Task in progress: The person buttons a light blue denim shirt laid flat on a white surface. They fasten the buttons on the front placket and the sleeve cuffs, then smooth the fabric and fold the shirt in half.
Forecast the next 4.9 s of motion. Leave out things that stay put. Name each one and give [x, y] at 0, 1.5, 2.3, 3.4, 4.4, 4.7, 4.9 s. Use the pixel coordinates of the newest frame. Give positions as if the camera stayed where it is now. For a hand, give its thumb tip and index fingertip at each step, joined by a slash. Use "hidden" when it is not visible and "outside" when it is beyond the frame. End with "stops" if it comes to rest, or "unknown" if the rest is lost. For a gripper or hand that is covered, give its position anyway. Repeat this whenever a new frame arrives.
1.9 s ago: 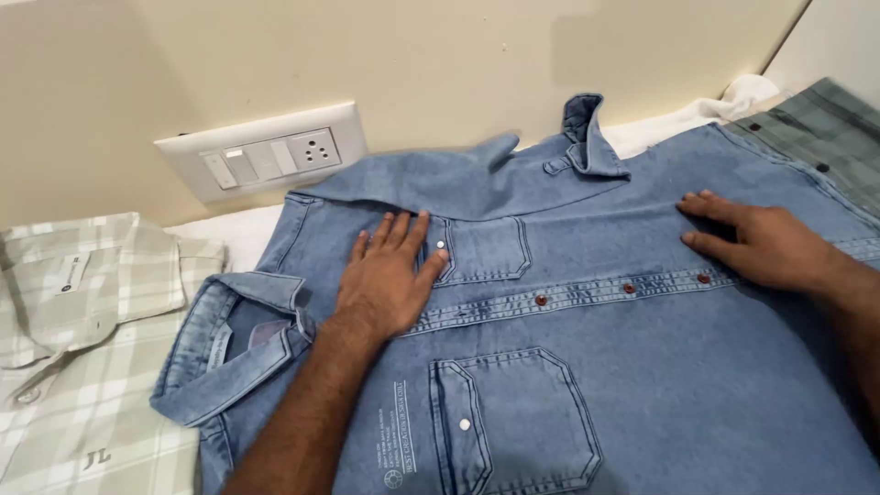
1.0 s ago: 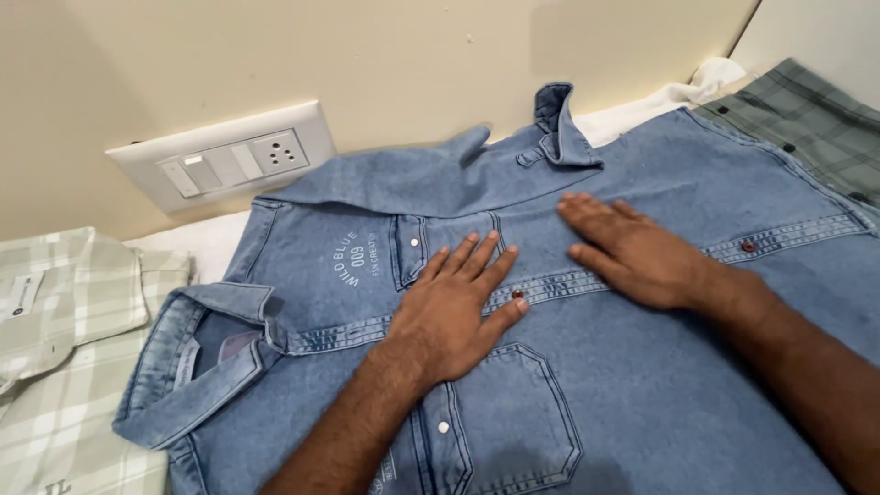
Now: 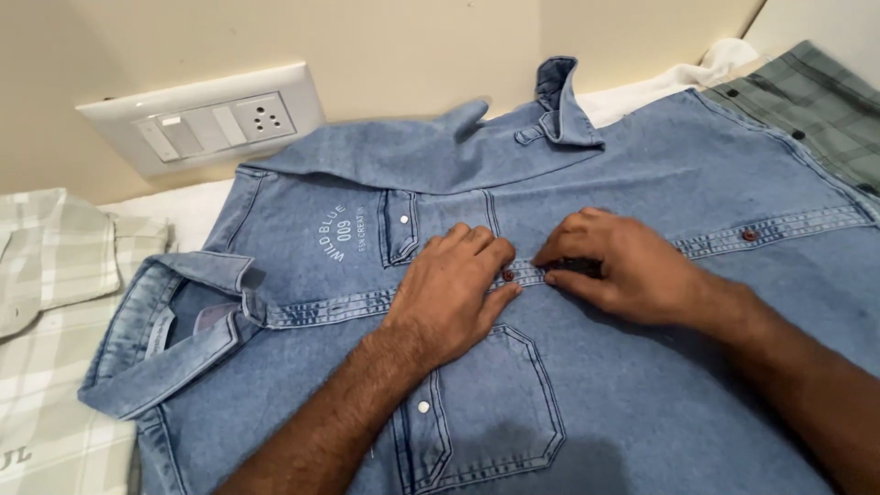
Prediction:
left hand: [516, 294]/[507, 264] [504, 277]/[502, 267] [494, 270]/[491, 276] [508, 277]/[499, 273] [509, 280]/[501, 276] [511, 277]/[502, 274] [519, 279]/[510, 270]
right hand: [551, 288]/[540, 268] [525, 284]/[522, 269] [526, 294]/[522, 282] [522, 277]/[526, 270] [532, 284]/[526, 266] [577, 272]/[553, 253] [593, 276]/[591, 250]

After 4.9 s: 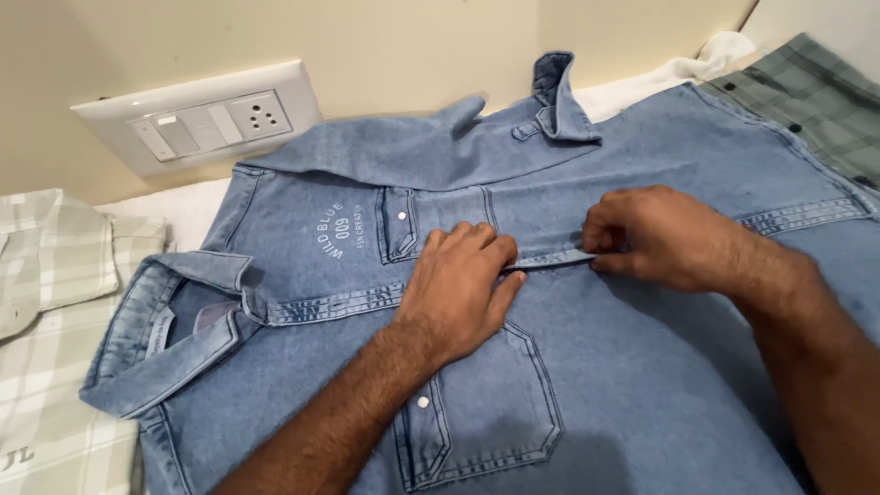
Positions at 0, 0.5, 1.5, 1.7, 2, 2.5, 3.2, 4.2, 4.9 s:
light blue denim shirt: [533, 265] [529, 269] [527, 269] [529, 268] [530, 266] [527, 268] [531, 269] [513, 265] [536, 261]
left hand: [519, 275]/[510, 266] [589, 245]/[579, 242] [587, 247]/[572, 253] [587, 243]/[572, 245] [586, 244]/[577, 245] [588, 253]/[582, 254] [592, 255]/[583, 251] [633, 237]/[627, 229] [665, 233]/[655, 231]
right hand: [592, 271]/[591, 245] [603, 270]/[614, 258] [602, 264]/[607, 250] [605, 266]/[610, 253] [606, 257]/[609, 253] [606, 256]/[608, 257] [604, 255]/[618, 258] [684, 269]/[687, 248] [687, 257]/[683, 241]

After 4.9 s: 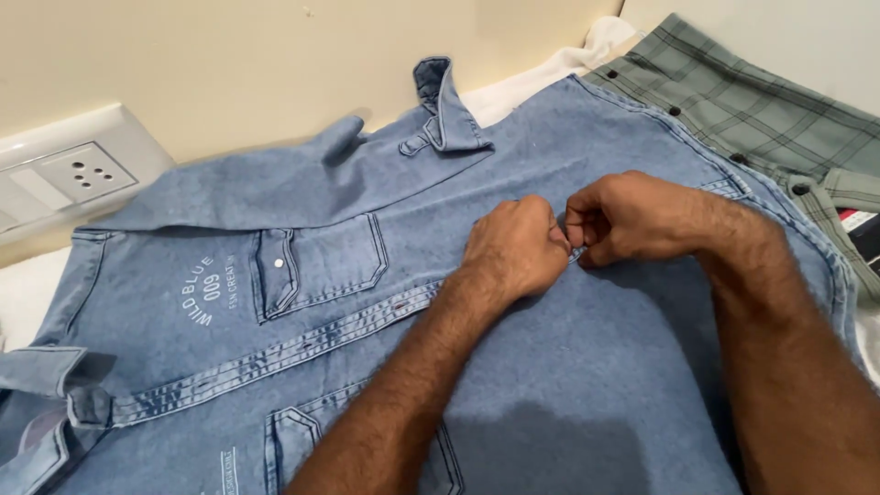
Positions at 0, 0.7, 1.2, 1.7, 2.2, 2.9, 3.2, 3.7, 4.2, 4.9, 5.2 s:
left hand: [558, 243]/[550, 242] [552, 249]/[551, 254] [556, 249]/[550, 251] [561, 245]/[552, 238] [557, 246]/[560, 239] [580, 256]/[580, 233] [625, 235]/[611, 231] [631, 222]/[626, 215] [624, 217]/[612, 214] [631, 227]/[621, 226] [632, 234]/[621, 227]
right hand: [583, 264]/[577, 248] [579, 256]/[579, 256] [578, 252]/[580, 254] [572, 249]/[576, 251] [577, 247]/[585, 248] [603, 218]/[605, 212] [640, 220]/[636, 217] [651, 242]/[647, 224] [646, 240]/[644, 220] [648, 232]/[650, 217] [644, 227]/[649, 217]

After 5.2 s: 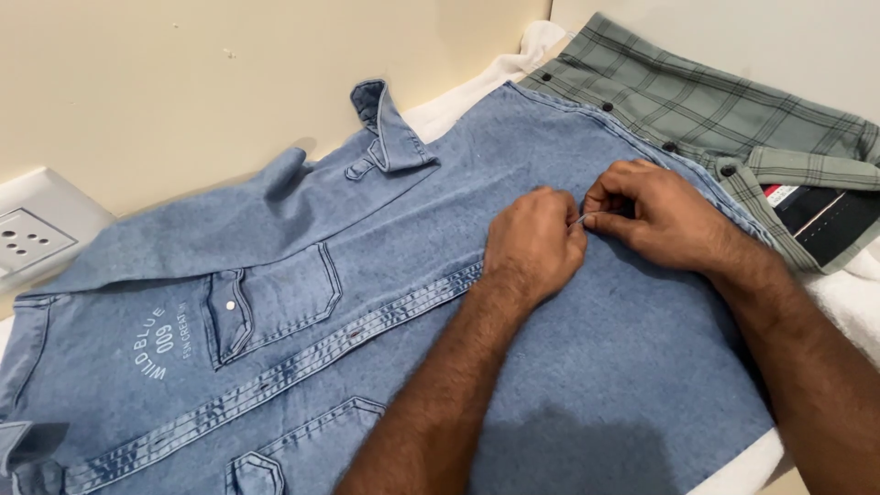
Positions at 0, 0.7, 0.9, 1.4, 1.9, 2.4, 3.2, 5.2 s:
light blue denim shirt: [393, 315] [396, 313] [388, 318] [392, 318] [404, 307] [402, 317] [402, 317] [410, 329]
left hand: [578, 231]/[568, 225] [580, 228]/[576, 193] [601, 233]/[611, 202] [622, 194]/[619, 181] [497, 309]/[476, 255] [177, 362]/[153, 325] [212, 316]/[196, 275] [221, 352]/[232, 319]
right hand: [590, 223]/[593, 212] [664, 207]/[642, 184] [674, 201]/[660, 177] [649, 204]/[654, 173] [663, 171]/[660, 162] [541, 235]/[530, 198] [444, 233]/[438, 190] [604, 266]/[595, 219]

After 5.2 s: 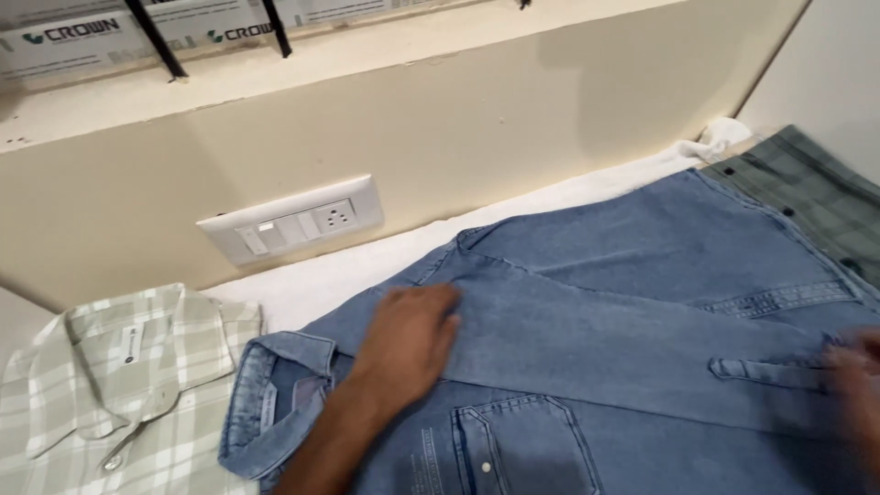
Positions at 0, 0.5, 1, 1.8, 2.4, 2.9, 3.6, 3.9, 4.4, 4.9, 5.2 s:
left hand: [453, 322]/[458, 300] [454, 269]/[441, 233] [464, 219]/[456, 224] [601, 252]/[583, 211] [541, 245]/[528, 202] [513, 300]/[503, 251] [487, 348]/[462, 294] [490, 356]/[468, 298] [439, 327]/[398, 283] [502, 358]/[487, 304] [475, 343]/[443, 294]
right hand: [804, 350]/[797, 305] [686, 358]/[696, 301] [692, 251]/[703, 201] [655, 238]/[656, 197] [691, 204]/[713, 167] [623, 297]/[627, 254] [573, 338]/[577, 284] [504, 326]/[507, 276] [529, 323]/[548, 276] [534, 353]/[543, 303] [566, 357]/[580, 307]

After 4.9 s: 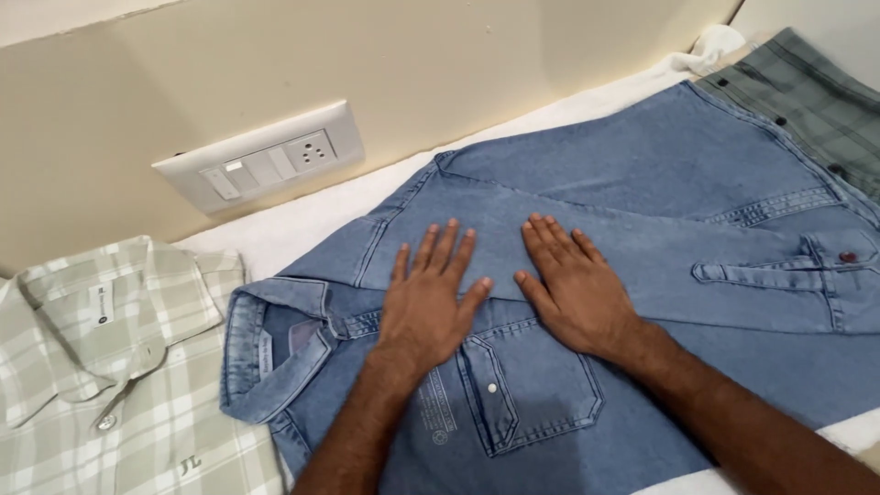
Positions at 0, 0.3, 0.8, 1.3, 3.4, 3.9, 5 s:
light blue denim shirt: [567, 267] [567, 267] [567, 267] [567, 267] [555, 276] [552, 261] [533, 265]
left hand: [491, 284]/[473, 232] [462, 272]/[426, 225] [461, 272]/[411, 224] [454, 275]/[418, 227] [365, 168]/[325, 120] [378, 311]/[379, 283] [313, 267]/[310, 245]
right hand: [522, 278]/[530, 228] [553, 280]/[566, 230] [588, 273]/[615, 222] [617, 296]/[658, 240] [635, 51]/[608, 20] [425, 290]/[405, 279] [416, 295]/[402, 275]

